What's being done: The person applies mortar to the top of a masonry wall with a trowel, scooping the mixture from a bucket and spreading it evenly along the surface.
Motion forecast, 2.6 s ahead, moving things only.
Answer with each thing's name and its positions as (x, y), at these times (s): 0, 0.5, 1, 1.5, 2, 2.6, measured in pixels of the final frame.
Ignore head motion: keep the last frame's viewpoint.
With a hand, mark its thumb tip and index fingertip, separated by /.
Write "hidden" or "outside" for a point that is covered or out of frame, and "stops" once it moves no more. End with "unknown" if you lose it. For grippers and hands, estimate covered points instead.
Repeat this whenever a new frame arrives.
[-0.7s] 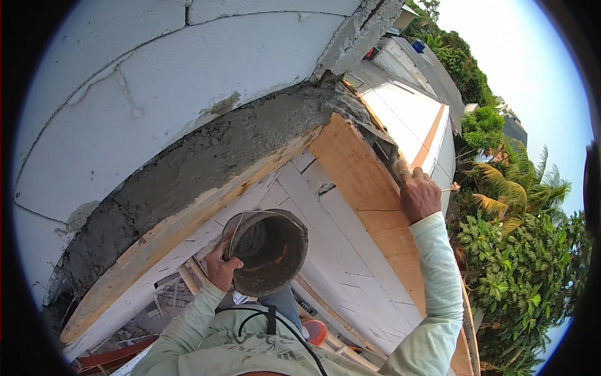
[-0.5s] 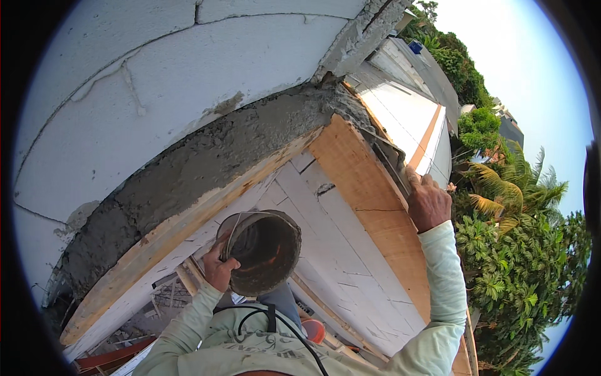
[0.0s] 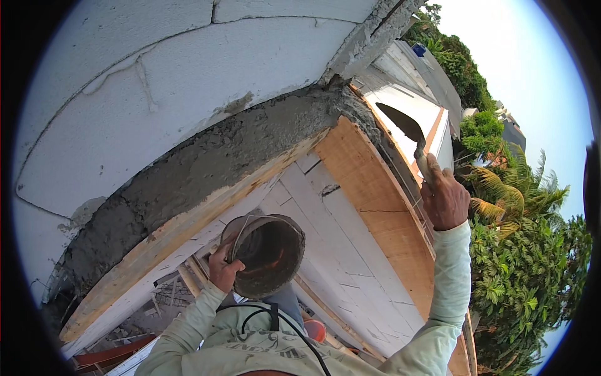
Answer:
black mortar bucket: (264, 255) (261, 259) (261, 257) (259, 258) (248, 248) (242, 242)
pointed masonry trowel: (410, 134) (380, 115) (387, 108) (378, 140) (375, 270) (377, 355)
left hand: (239, 265)/(237, 233) (238, 268)/(235, 237) (236, 266)/(234, 236) (228, 264)/(233, 241) (224, 239)/(232, 227) (220, 229)/(233, 210)
right hand: (428, 184)/(428, 154) (406, 156)/(403, 128) (410, 148)/(409, 125) (396, 168)/(394, 150) (345, 302)/(366, 296) (345, 362)/(357, 367)

